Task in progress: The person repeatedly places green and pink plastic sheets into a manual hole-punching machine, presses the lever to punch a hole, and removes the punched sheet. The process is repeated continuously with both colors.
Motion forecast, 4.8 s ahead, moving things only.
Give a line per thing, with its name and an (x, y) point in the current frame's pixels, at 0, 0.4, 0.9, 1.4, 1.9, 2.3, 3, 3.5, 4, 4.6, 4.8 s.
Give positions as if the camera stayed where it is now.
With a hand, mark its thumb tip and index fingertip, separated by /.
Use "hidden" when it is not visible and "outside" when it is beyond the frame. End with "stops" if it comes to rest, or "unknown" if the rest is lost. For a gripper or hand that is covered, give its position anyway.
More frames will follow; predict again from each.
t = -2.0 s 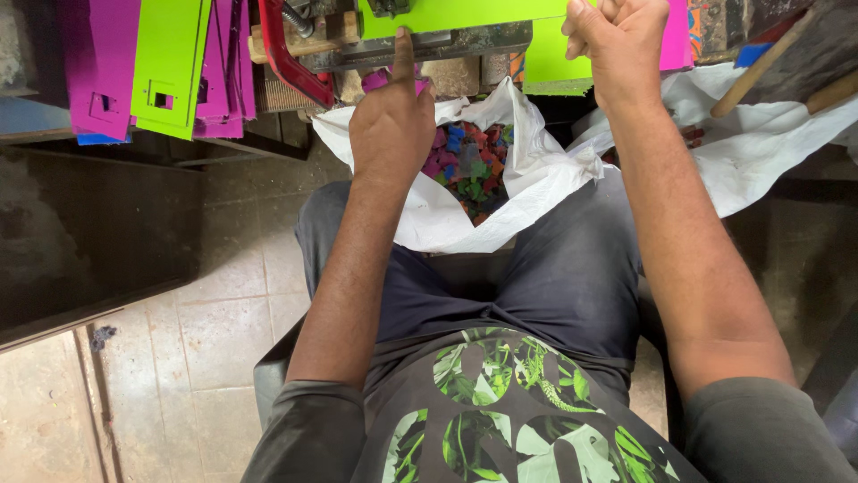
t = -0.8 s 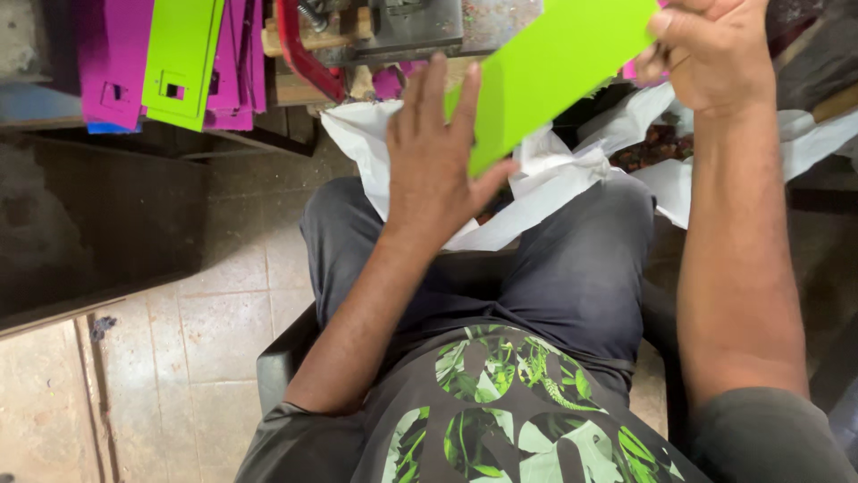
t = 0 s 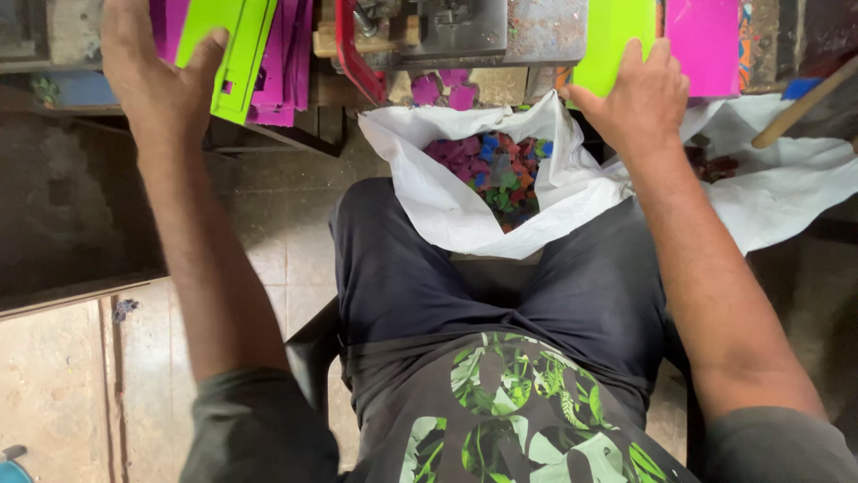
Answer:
lime green plastic sheet: (619, 30) (675, 17) (639, 24) (576, 13) (534, 8) stops
left hand: (217, 36)/outside (519, 137)/(510, 138) (610, 5)/(617, 10) (544, 76)/(516, 16) (503, 78)/(464, 18) (487, 83)/(451, 19) (489, 86)/(450, 24) (487, 89)/(451, 23) (490, 88)/(453, 24) stops
right hand: (571, 94)/(632, 60) (661, 58)/(698, 14) (743, 87)/(742, 44) (689, 17)/(704, 13) (632, 13)/(661, 43) (620, 17)/(633, 31) (621, 16)/(629, 20) (624, 4)/(628, 20) (629, 2)/(626, 27) outside/(632, 19) outside/(633, 17)

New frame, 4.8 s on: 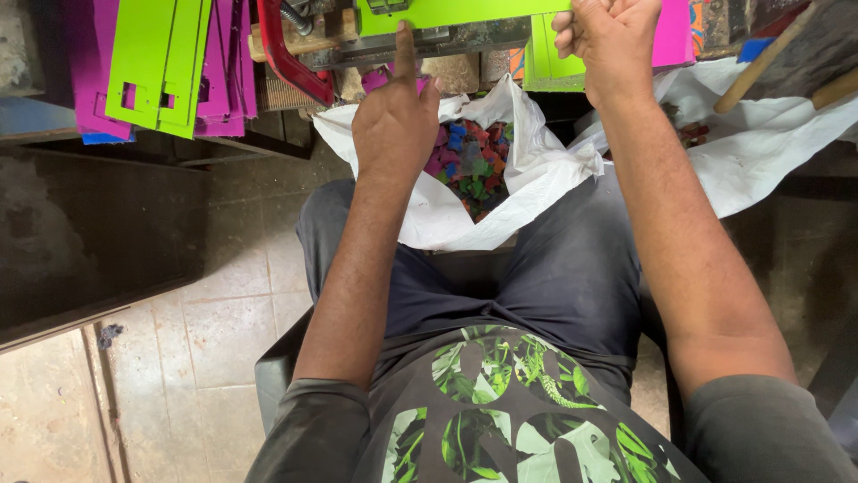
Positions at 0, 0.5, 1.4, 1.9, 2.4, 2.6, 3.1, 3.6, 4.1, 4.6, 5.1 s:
lime green plastic sheet: (475, 7) (503, 5) (154, 86) (123, 57) stops
lime green plastic sheet: (552, 51) (552, 51) (562, 13) outside (572, 1) outside outside (467, 8) stops
left hand: (438, 85)/(395, 25) (492, 116)/(471, 42) (181, 178)/(131, 147) (417, 111)/(420, 111) outside/(557, 4) outside/(511, 43) (462, 77)/(432, 20) (418, 84)/(381, 29) stops
right hand: outside/(573, 9) outside (544, 63)/(591, 10) (635, 18)/outside (659, 54)/outside (640, 15)/outside (609, 6)/(615, 1) (550, 16)/(560, 7) (552, 16)/(566, 10) (553, 14)/(565, 16) outside/(565, 6)

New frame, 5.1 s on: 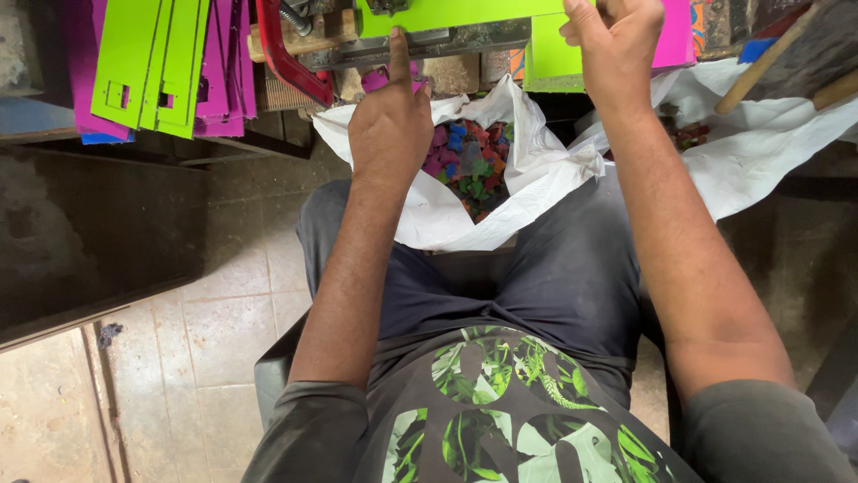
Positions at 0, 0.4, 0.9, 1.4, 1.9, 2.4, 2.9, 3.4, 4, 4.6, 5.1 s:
lime green plastic sheet: (473, 8) (475, 7) (474, 6) (509, 9) (457, 135) (111, 79) (140, 35) stops
lime green plastic sheet: (552, 48) (552, 48) (552, 48) (552, 48) (552, 48) (558, 7) (594, 5) (562, 19) (521, 1) (481, 5) outside
left hand: (426, 87)/(387, 28) (428, 87)/(389, 29) (426, 86)/(386, 24) (447, 87)/(412, 32) (432, 223)/(384, 133) (142, 150)/(98, 108) (348, 170)/(346, 177) (509, 1)/(532, 17) (464, 72)/(440, 18) (427, 85)/(388, 22) (421, 95)/(381, 32)
right hand: outside/(571, 7) outside/(576, 10) outside/(578, 12) outside (547, 91)/(521, 65) (533, 69)/(592, 20) (589, 43)/outside (654, 73)/(656, 8) (617, 2)/outside (561, 8)/(570, 18) (557, 11)/outside

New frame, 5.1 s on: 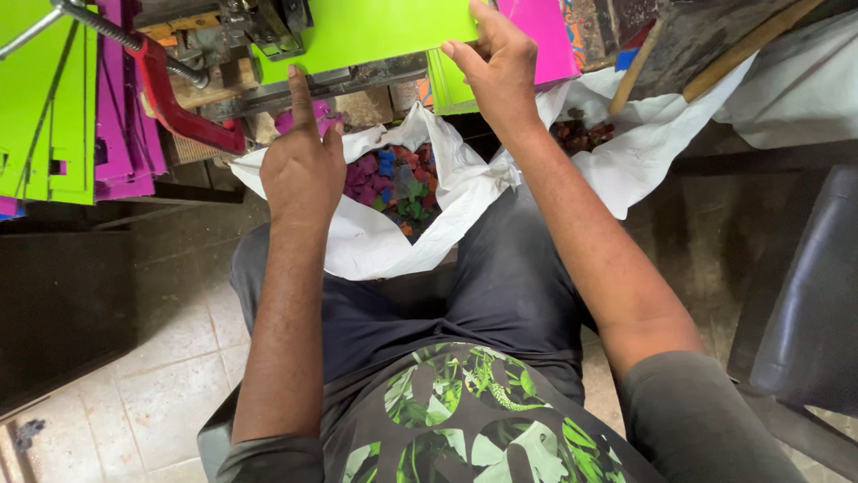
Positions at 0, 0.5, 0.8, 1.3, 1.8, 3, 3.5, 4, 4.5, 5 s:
lime green plastic sheet: (369, 24) (367, 26) (366, 25) (369, 25) (369, 27) (379, 146) (11, 120) (9, 110) (7, 97) (4, 80)
lime green plastic sheet: (452, 78) (452, 78) (452, 78) (452, 78) (452, 78) (452, 78) (452, 78) (530, 6) outside (534, 82)
left hand: (336, 130)/(284, 74) (338, 127)/(282, 73) (338, 129)/(283, 73) (335, 129)/(283, 69) (337, 128)/(287, 70) (376, 248)/(321, 165) (76, 227)/(16, 197) unknown
right hand: (449, 42)/outside (448, 42)/(457, 5) (449, 43)/(459, 7) (463, 27)/(466, 5) (465, 26)/(466, 5) (455, 90)/(442, 65) (479, 72)/(513, 30) (441, 89)/(480, 58) (496, 52)/outside (513, 129)/(475, 63)

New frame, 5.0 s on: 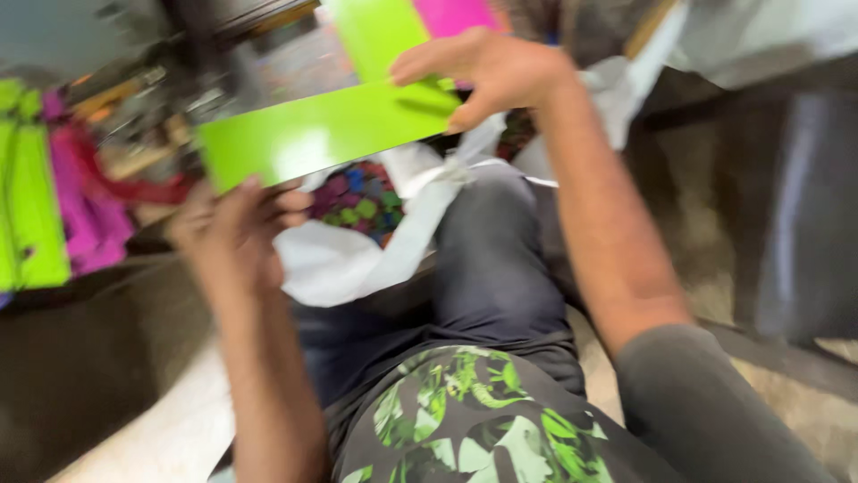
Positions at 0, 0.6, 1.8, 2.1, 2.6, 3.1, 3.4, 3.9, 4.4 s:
lime green plastic sheet: (328, 130) (309, 44) (309, 39) (308, 41) (311, 40) (315, 44) (272, 60) (282, 55) (284, 52)
left hand: (253, 175)/(261, 164) (283, 130)/(244, 102) (309, 156)/(254, 98) (307, 156)/(252, 96) (307, 154)/(250, 95) (301, 157)/(244, 101) (256, 168)/(197, 119) (252, 176)/(194, 124) (253, 176)/(192, 124)
right hand: (453, 129)/(400, 74) (433, 31)/(432, 13) (423, 31)/(422, 14) (421, 30)/(420, 11) (422, 29)/(422, 14) (416, 33)/(416, 15) (369, 56)/(375, 7) stops

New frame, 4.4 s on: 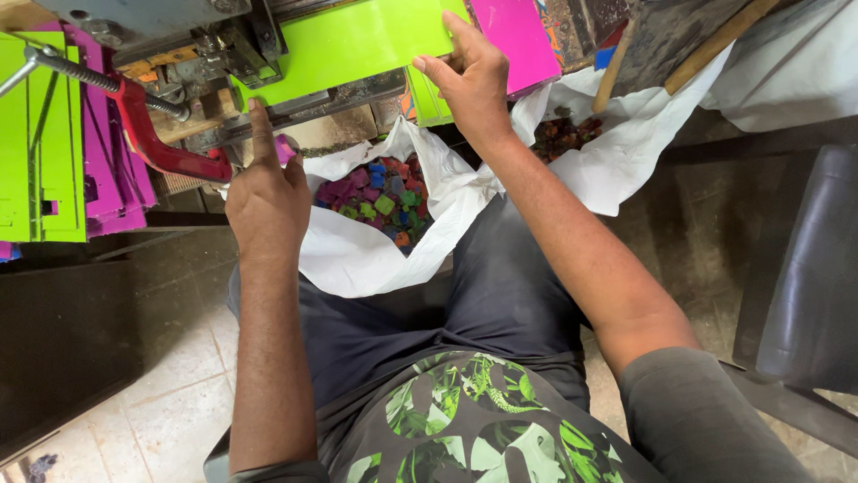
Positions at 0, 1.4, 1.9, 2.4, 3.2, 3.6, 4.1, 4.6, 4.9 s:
lime green plastic sheet: (353, 44) (354, 46) (356, 44) (391, 83) (108, 307) outside stops
lime green plastic sheet: (433, 94) (433, 94) (433, 94) (433, 94) (433, 94) (430, 50) (454, 28) (352, 34) (366, 40)
left hand: (294, 160)/(246, 103) (293, 155)/(243, 101) (294, 157)/(244, 104) (321, 189)/(289, 149) (93, 395)/(102, 388) outside (282, 201)/(277, 184) (301, 77)/(319, 85) (331, 102)/(343, 105)
right hand: (420, 60)/(441, 10) (433, 44)/(441, 14) (435, 41)/(443, 11) (480, 33)/(475, 6) (410, 112)/(410, 81) (425, 103)/(464, 45) (460, 72)/(482, 19) (453, 98)/(440, 26) (471, 87)/(468, 9)

